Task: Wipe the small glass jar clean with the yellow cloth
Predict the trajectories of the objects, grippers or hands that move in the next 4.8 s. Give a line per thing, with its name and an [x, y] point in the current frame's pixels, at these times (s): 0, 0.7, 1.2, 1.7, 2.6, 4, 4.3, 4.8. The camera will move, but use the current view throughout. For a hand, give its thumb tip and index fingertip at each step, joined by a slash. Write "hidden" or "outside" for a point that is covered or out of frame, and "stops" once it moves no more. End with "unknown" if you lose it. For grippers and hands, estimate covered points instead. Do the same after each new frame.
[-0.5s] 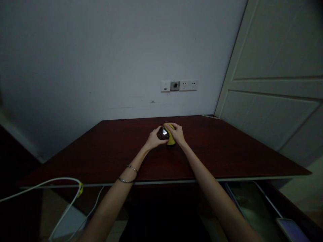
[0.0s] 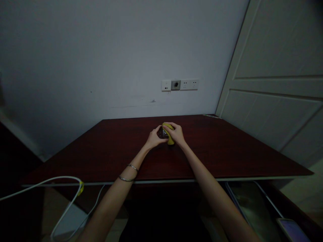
left hand: [168, 140]/[163, 126] [169, 139]/[165, 126] [168, 136]/[165, 126] [169, 138]/[165, 126] [166, 134]/[163, 126] [168, 138]/[163, 126] [167, 136]/[162, 126] [163, 129]/[163, 129]
right hand: [165, 127]/[164, 124] [167, 124]/[167, 123] [169, 123]/[168, 121] [169, 123]/[168, 122] [164, 130]/[162, 125] [166, 123]/[166, 121] [169, 123]/[167, 122] [163, 136]/[166, 120]

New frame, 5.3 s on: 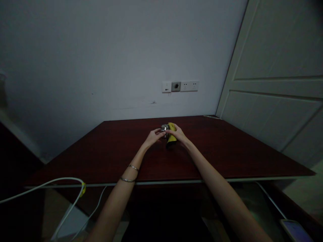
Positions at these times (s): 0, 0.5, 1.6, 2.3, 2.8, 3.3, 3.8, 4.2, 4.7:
yellow cloth: [172, 134] [171, 136] [167, 131] [166, 132] [164, 131] [163, 131] [167, 132] [170, 134] [172, 134]
left hand: [166, 133]/[164, 129] [168, 139]/[166, 129] [168, 139]/[162, 126] [168, 138]/[163, 126] [168, 138]/[164, 126] [167, 137]/[163, 126] [168, 138]/[163, 126] stops
right hand: [166, 131]/[168, 124] [165, 131]/[167, 126] [165, 131]/[162, 126] [164, 130]/[161, 127] [163, 134]/[159, 130] [161, 133]/[158, 130] [165, 130]/[163, 126] [166, 125]/[165, 122] [169, 124]/[167, 123]

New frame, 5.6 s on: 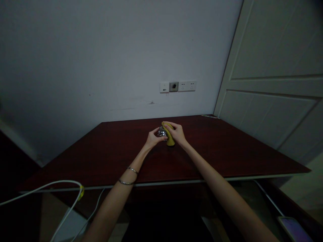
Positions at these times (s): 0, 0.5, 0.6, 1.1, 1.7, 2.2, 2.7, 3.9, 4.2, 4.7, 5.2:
yellow cloth: [169, 134] [164, 130] [166, 130] [169, 134] [168, 132] [168, 134] [168, 135] [165, 133] [168, 134] [167, 134] [163, 133]
left hand: [168, 138]/[164, 128] [166, 138]/[163, 129] [167, 140]/[163, 129] [168, 141]/[163, 129] [163, 131]/[162, 129] [161, 132]/[164, 133] [165, 138]/[163, 130] stops
right hand: [165, 126]/[163, 123] [160, 131]/[157, 129] [161, 128]/[158, 127] [162, 126]/[160, 125] [164, 135]/[165, 121] [162, 134]/[166, 123] [161, 133]/[164, 126] [163, 134]/[159, 128] [163, 126]/[161, 123] [163, 128]/[160, 125] [162, 134]/[158, 130]

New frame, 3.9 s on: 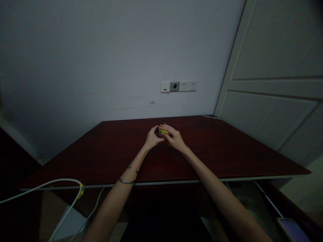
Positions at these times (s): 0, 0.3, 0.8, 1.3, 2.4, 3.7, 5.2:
small glass jar: [158, 132] [162, 132] [161, 132] [158, 133] [161, 132] [164, 135] [163, 132]
right hand: [164, 134]/[160, 127] [164, 126]/[161, 123] [164, 128]/[161, 124] [162, 134]/[158, 129] [166, 128]/[164, 124] [163, 127]/[162, 125] [165, 131]/[167, 126]

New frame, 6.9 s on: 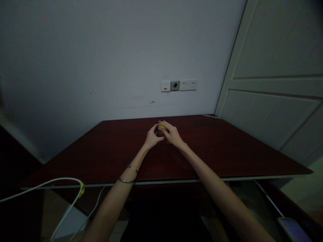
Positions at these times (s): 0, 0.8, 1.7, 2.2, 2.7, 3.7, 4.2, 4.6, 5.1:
yellow cloth: [163, 129] [165, 132] [169, 134] [169, 134] [169, 134] [170, 135] [170, 135] [169, 134] [166, 133]
right hand: [161, 129]/[158, 125] [162, 130]/[158, 126] [165, 127]/[163, 121] [165, 126]/[163, 121] [169, 124]/[166, 122] [164, 130]/[166, 125] [165, 127]/[165, 123] [164, 126]/[161, 123] [162, 131]/[159, 125]

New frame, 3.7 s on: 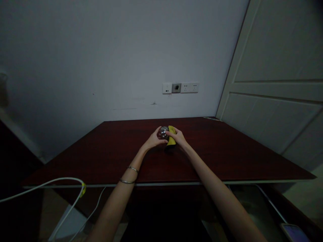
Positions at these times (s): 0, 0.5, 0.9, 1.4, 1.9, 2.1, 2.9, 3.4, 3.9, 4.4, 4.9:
yellow cloth: [172, 137] [171, 137] [170, 136] [167, 134] [167, 134] [169, 136] [165, 134] [170, 136] [172, 137] [174, 137] [171, 137]
left hand: [167, 141]/[163, 127] [169, 143]/[164, 129] [169, 142]/[163, 127] [167, 141]/[163, 127] [167, 142]/[164, 128] [168, 142]/[164, 128] [166, 142]/[165, 130] [168, 142]/[163, 127] [171, 142]/[166, 129] [171, 143]/[167, 130] [167, 134]/[166, 131]
right hand: [166, 132]/[167, 127] [167, 129]/[166, 125] [166, 128]/[163, 124] [164, 132]/[161, 127] [165, 135]/[161, 129] [165, 130]/[162, 126] [163, 136]/[159, 131] [165, 129]/[163, 125] [169, 127]/[166, 124] [170, 126]/[167, 126] [168, 137]/[167, 125]

